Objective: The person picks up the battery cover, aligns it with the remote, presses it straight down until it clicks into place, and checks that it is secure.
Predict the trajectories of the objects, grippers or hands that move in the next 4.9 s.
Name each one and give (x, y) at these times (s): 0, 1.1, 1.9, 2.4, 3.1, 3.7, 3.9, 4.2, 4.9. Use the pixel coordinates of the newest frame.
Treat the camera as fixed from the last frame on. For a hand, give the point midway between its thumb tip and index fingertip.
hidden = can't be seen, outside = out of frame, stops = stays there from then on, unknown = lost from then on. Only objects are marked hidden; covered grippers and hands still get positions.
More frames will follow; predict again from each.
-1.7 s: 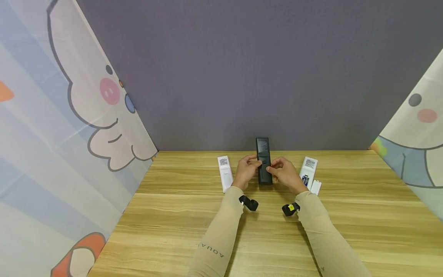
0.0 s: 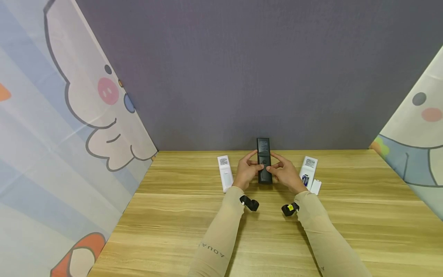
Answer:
left hand: (262, 159) (262, 162) (262, 168) (262, 168) (262, 168) (262, 168) (262, 167) (264, 167) (294, 172)
right hand: (271, 160) (270, 163) (269, 167) (268, 167) (267, 167) (268, 167) (270, 169) (277, 169) (316, 173)

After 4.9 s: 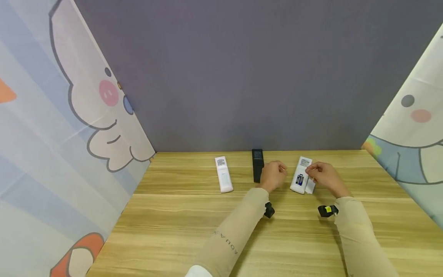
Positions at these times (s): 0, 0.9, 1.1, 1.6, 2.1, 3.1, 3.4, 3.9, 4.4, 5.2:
white battery cover: (310, 186) (310, 186) (310, 186) (310, 185) (311, 184) (313, 179) (314, 176) (315, 172) (315, 170) (312, 170)
left hand: (290, 171) (303, 177) (305, 178) (305, 178) (306, 177) (299, 173) (298, 169) stops
right hand: (310, 172) (318, 186) (318, 187) (317, 187) (318, 186) (319, 178) (320, 174) (323, 170) stops

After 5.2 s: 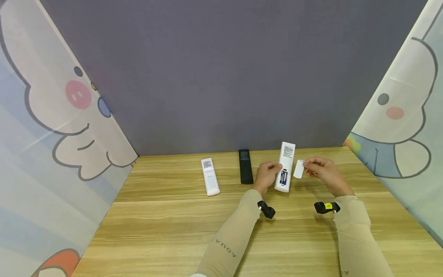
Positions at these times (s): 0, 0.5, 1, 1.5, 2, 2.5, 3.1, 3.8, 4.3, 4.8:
white battery cover: (299, 169) (296, 170) (291, 173) (285, 176) stops
right hand: (307, 166) (304, 167) (299, 169) (293, 172) stops

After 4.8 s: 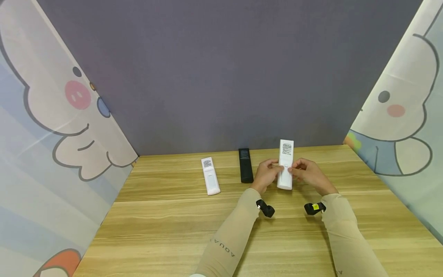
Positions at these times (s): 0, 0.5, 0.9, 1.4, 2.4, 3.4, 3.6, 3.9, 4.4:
left hand: (286, 165) (286, 166) (285, 166) (285, 166) (285, 175) (286, 180) stops
right hand: (293, 171) (293, 171) (293, 171) (293, 172) (291, 174) (290, 179) stops

